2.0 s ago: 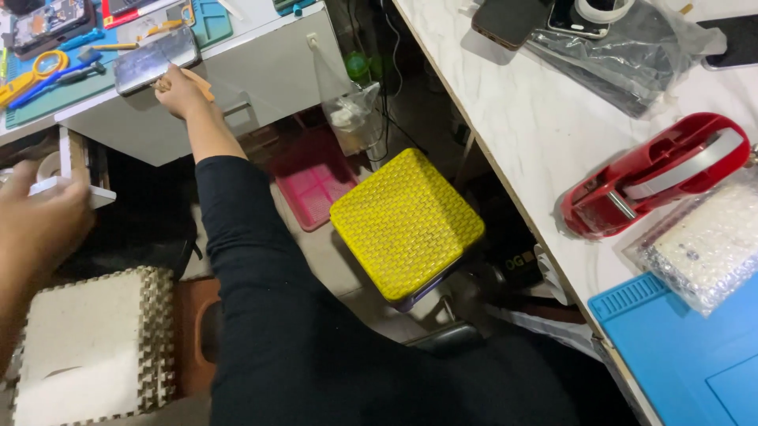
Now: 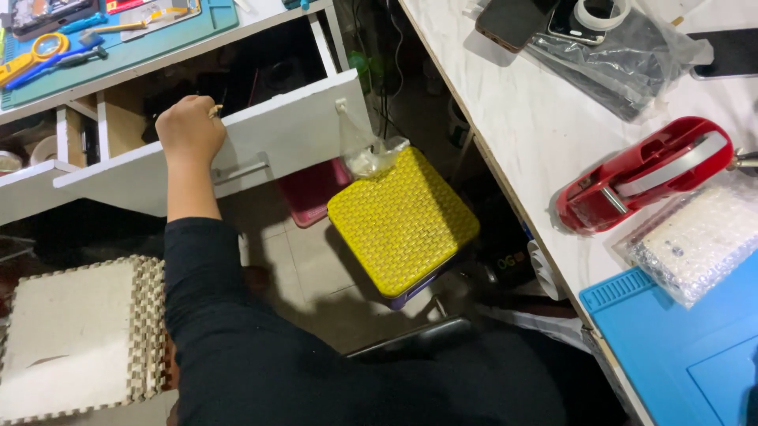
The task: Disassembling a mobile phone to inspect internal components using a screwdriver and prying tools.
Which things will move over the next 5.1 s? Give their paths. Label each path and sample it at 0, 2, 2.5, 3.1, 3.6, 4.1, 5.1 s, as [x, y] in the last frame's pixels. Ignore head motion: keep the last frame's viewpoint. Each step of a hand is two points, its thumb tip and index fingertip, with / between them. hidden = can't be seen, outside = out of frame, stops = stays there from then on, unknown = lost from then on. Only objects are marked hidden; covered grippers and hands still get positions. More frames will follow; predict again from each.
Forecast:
large black smartphone: [515, 19] [515, 19] [515, 19] [515, 19] outside [535, 49] [526, 133]
wide white drawer with metal handle: [225, 154] hidden hidden hidden [263, 144] [263, 144] hidden

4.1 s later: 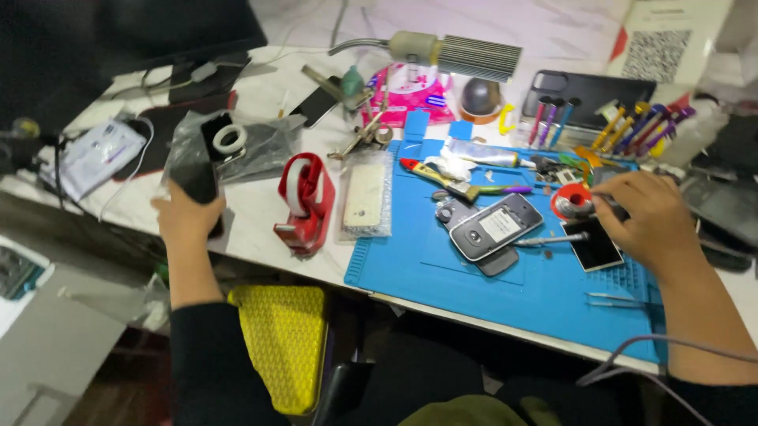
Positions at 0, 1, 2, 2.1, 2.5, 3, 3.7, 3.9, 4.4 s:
opened phone with white label: [495, 227] [493, 225] [509, 183] [509, 182] [507, 189] [499, 176] [475, 175] [483, 177] [487, 182]
gray precision screwdriver: [610, 204] hidden [571, 196] [573, 190] [580, 185] [563, 196] [574, 192] [582, 180] [557, 168]
large black smartphone: [193, 175] [243, 214] stops
left hand: [220, 196]/[167, 178] [498, 234]/[498, 202] [524, 164]/[531, 154] [525, 160]/[533, 151] [521, 135]/[552, 159] [491, 120]/[541, 143] [459, 138]/[511, 137] [462, 135]/[513, 134] [463, 130]/[514, 134]
right hand: [596, 201]/[594, 194] [553, 242]/[558, 235] [570, 203]/[567, 186] [576, 203]/[570, 185] [584, 195]/[576, 180] [568, 203]/[560, 186] [581, 204]/[580, 187] [591, 188]/[588, 172] [567, 173]/[558, 168]

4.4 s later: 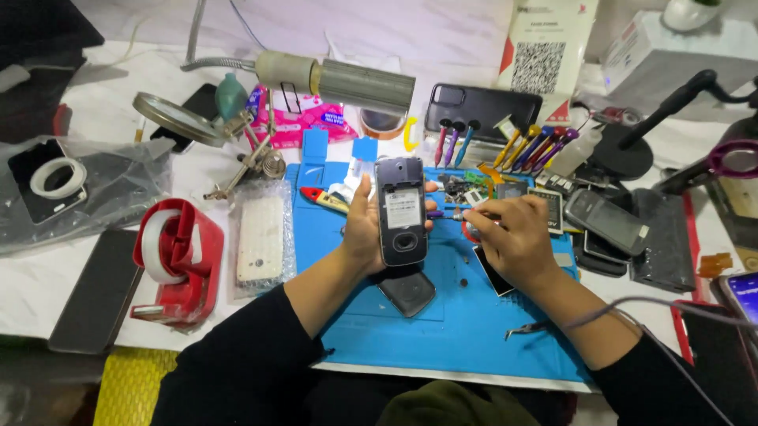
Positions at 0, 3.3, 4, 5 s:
opened phone with white label: [402, 211] hidden [406, 221] [424, 263]
gray precision screwdriver: [468, 215] hidden hidden [498, 243]

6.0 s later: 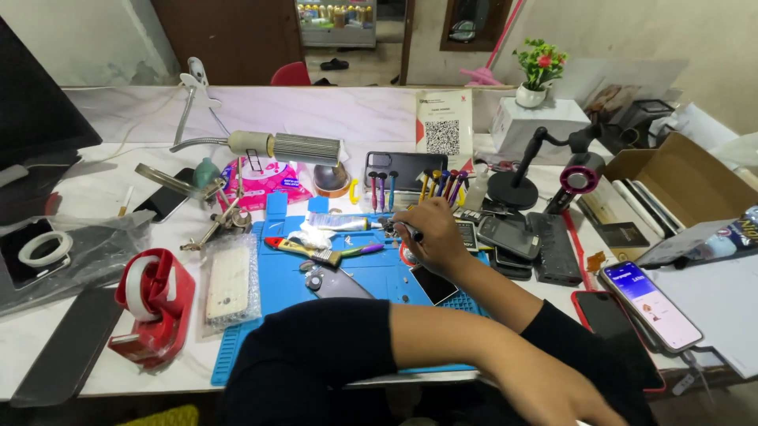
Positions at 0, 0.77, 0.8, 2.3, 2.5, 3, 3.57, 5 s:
opened phone with white label: [458, 291] [330, 217] [322, 214] [361, 309] stops
gray precision screwdriver: [407, 230] [428, 240] [426, 243] [410, 278] [411, 282] [527, 202] [481, 208] [472, 216]
silver glue tube: [339, 221] [339, 221] [339, 221] [339, 221] [339, 221] [339, 221] [345, 218] [334, 206]
crumpled white tissue: [313, 237] hidden hidden [337, 229] [394, 248] [514, 156] hidden hidden
left hand: outside [310, 185]/[351, 192] [300, 183]/[341, 187] [331, 221]/[332, 226] [384, 250]/[384, 240] [319, 218]/[318, 212] [328, 234]/[333, 213] [325, 225]/[319, 214]
right hand: [398, 226]/[395, 225] [410, 234]/[404, 235] [408, 237]/[403, 238] [400, 266]/[402, 266] [404, 266]/[399, 254] [512, 174]/[523, 197] [477, 191]/[476, 180] [466, 201]/[465, 189]

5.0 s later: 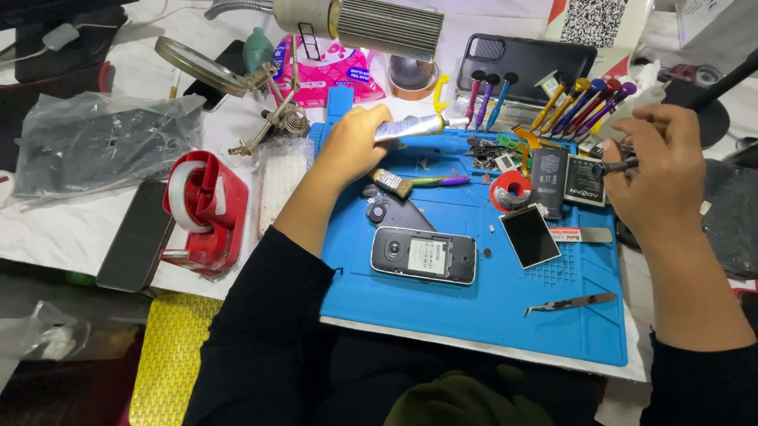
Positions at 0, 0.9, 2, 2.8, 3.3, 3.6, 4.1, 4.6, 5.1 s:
gray precision screwdriver: [616, 167] [611, 169] [611, 173] [609, 174] [610, 174] [610, 174] [603, 178] stops
silver glue tube: [409, 127] [403, 92] [423, 119] [401, 103] [388, 123] [396, 126] [400, 129] [394, 138] [391, 147]
left hand: [392, 144]/[387, 129] [390, 127]/[387, 123] [383, 145]/[402, 140] [357, 121]/[375, 103] [344, 143]/[349, 137] [351, 156]/[357, 146] [351, 139]/[366, 129] [340, 137]/[365, 119] [370, 144]/[381, 112]
right hand: [613, 142]/[619, 122] [609, 143]/[615, 126] [610, 146]/[614, 128] [606, 150]/[612, 135] [606, 149]/[614, 133] [608, 148]/[613, 134] [603, 151]/[605, 138] [597, 152]/[600, 138] [598, 152]/[598, 139]

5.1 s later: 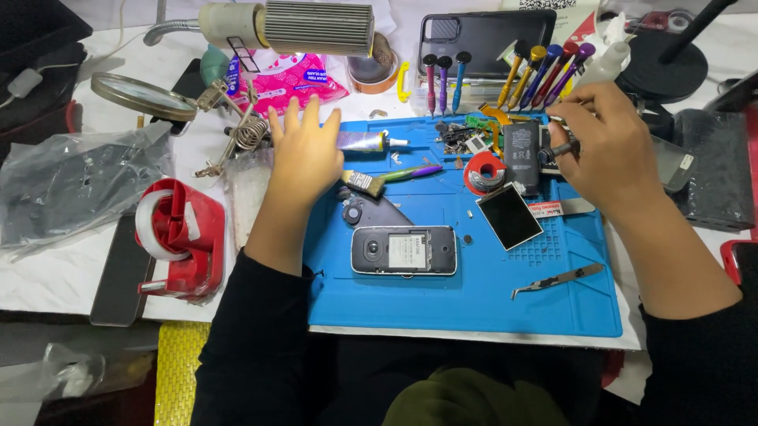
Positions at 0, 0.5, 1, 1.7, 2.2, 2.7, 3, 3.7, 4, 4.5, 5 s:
opened phone with white label: [404, 251] [404, 251] [404, 251] [404, 251] [406, 255] [421, 259] [430, 259] [422, 263] [418, 255] [382, 202] [365, 186]
gray precision screwdriver: [559, 149] [550, 157] [550, 157] [591, 164] [496, 210] [508, 179] [521, 180] [515, 176] [517, 173] [490, 187] [482, 193]
green and purple pry tool: [411, 174] [411, 174] [390, 189] [326, 215] [326, 215] [326, 215] [326, 215] [326, 215] [326, 215] hidden hidden
left hand: [333, 147]/[339, 113] [402, 192]/[389, 172] [349, 186]/[359, 196] [419, 212]/[407, 204] [395, 225]/[398, 205] [423, 298]/[433, 223] [417, 307]/[437, 230] [411, 296]/[436, 222] [414, 282]/[430, 219] [403, 220]/[381, 177] [390, 204]/[357, 172]
right hand: [557, 123]/[554, 110] [548, 129]/[546, 115] [547, 130]/[545, 116] [563, 157]/[536, 137] [460, 204]/[458, 199] [491, 187]/[482, 181] [522, 179]/[508, 179] [517, 170]/[502, 174] [515, 171]/[508, 171] [474, 194]/[476, 193] [462, 206]/[464, 199]

